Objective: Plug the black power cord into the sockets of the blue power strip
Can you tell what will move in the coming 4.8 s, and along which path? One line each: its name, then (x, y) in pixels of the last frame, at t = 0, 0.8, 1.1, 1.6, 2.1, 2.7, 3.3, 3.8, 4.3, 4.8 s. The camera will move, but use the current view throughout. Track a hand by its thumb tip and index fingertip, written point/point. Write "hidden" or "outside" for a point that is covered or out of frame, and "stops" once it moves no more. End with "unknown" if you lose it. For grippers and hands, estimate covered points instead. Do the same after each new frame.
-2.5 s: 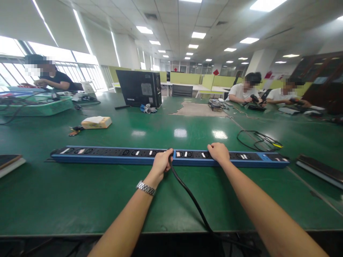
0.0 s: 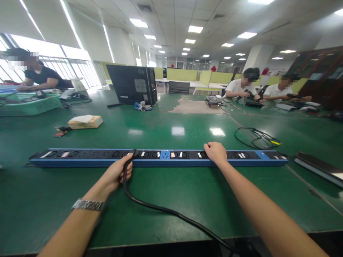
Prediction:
black power cord with plug: (150, 206) (180, 195) (181, 195) (197, 201) (205, 201) (205, 200) (203, 197) (212, 188) (206, 190) (221, 180)
left hand: (134, 152)/(127, 166) (165, 151)/(162, 167) (167, 151)/(164, 165) (188, 153)/(189, 169) (194, 151)/(197, 163) (196, 151)/(198, 165) (198, 152)/(200, 168) (177, 145)/(179, 154) (179, 152)/(178, 151) (179, 152)/(178, 150)
right hand: (206, 145)/(207, 151) (206, 144)/(207, 150) (206, 144)/(206, 150) (211, 142)/(210, 148) (210, 142)/(210, 148) (209, 142)/(209, 149) (175, 134)/(180, 140) (184, 122)/(184, 131) (180, 134)/(182, 140) (195, 138)/(197, 139)

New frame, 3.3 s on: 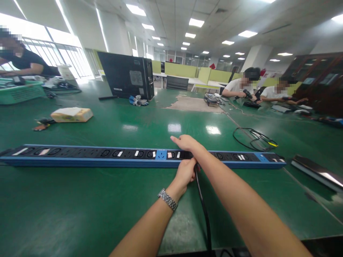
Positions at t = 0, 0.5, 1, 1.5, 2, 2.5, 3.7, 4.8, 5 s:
black power cord with plug: (203, 203) (213, 194) (206, 195) (223, 185) (259, 191) (265, 190) (253, 195) (291, 192) (304, 195)
left hand: (198, 153)/(199, 169) (175, 144)/(177, 155) (176, 152)/(175, 150) stops
right hand: (172, 132)/(178, 139) (184, 119)/(183, 129) (178, 133)/(181, 139) (195, 138)/(197, 139) (232, 150)/(232, 152) (231, 152)/(230, 153) (216, 141)/(221, 151) (260, 130)/(253, 137) (264, 137)/(256, 149)

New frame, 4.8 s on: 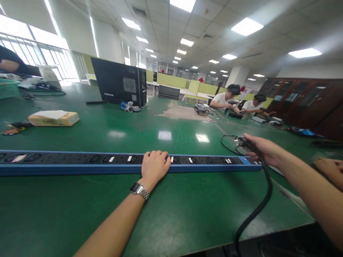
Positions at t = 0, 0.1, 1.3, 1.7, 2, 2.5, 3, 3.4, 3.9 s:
black power cord with plug: (270, 189) (280, 191) (282, 213) (282, 218) (285, 200) (288, 213) (290, 202) (289, 208) (287, 216)
right hand: (243, 136)/(238, 142) (246, 142)/(241, 153) (237, 154)/(242, 158) (235, 155)/(242, 160) (241, 147)/(249, 155) (242, 155)/(249, 160) (246, 146)/(253, 153) (235, 152)/(244, 159) (235, 153)/(242, 157)

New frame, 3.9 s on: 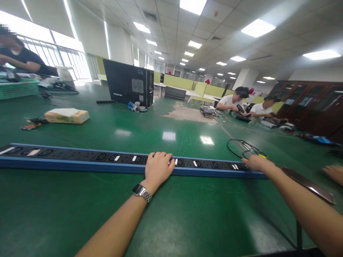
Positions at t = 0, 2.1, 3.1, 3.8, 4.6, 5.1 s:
black power cord with plug: (299, 232) (295, 228) (271, 202) (268, 214) (238, 202) (227, 206)
right hand: (242, 159)/(249, 164) (242, 161)/(248, 167) (219, 160)/(227, 166) (219, 159)/(224, 164) (193, 151)/(200, 156) (187, 157)/(190, 157)

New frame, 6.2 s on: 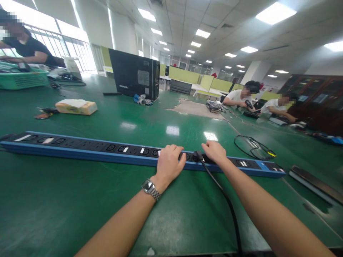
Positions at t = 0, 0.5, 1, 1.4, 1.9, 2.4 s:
black power cord with plug: (226, 196) (226, 197) (223, 201) (200, 190) (183, 198) (186, 197)
left hand: (186, 155)/(185, 152) (204, 157)/(203, 152) (205, 164)/(205, 155) (177, 139)/(175, 130) (170, 152)/(170, 148) (169, 151)/(169, 147)

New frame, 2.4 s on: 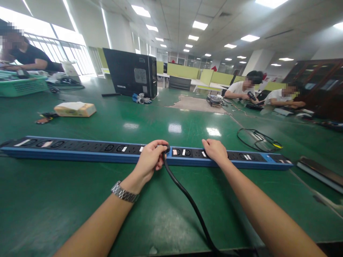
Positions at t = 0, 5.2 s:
black power cord with plug: (187, 194) (179, 189)

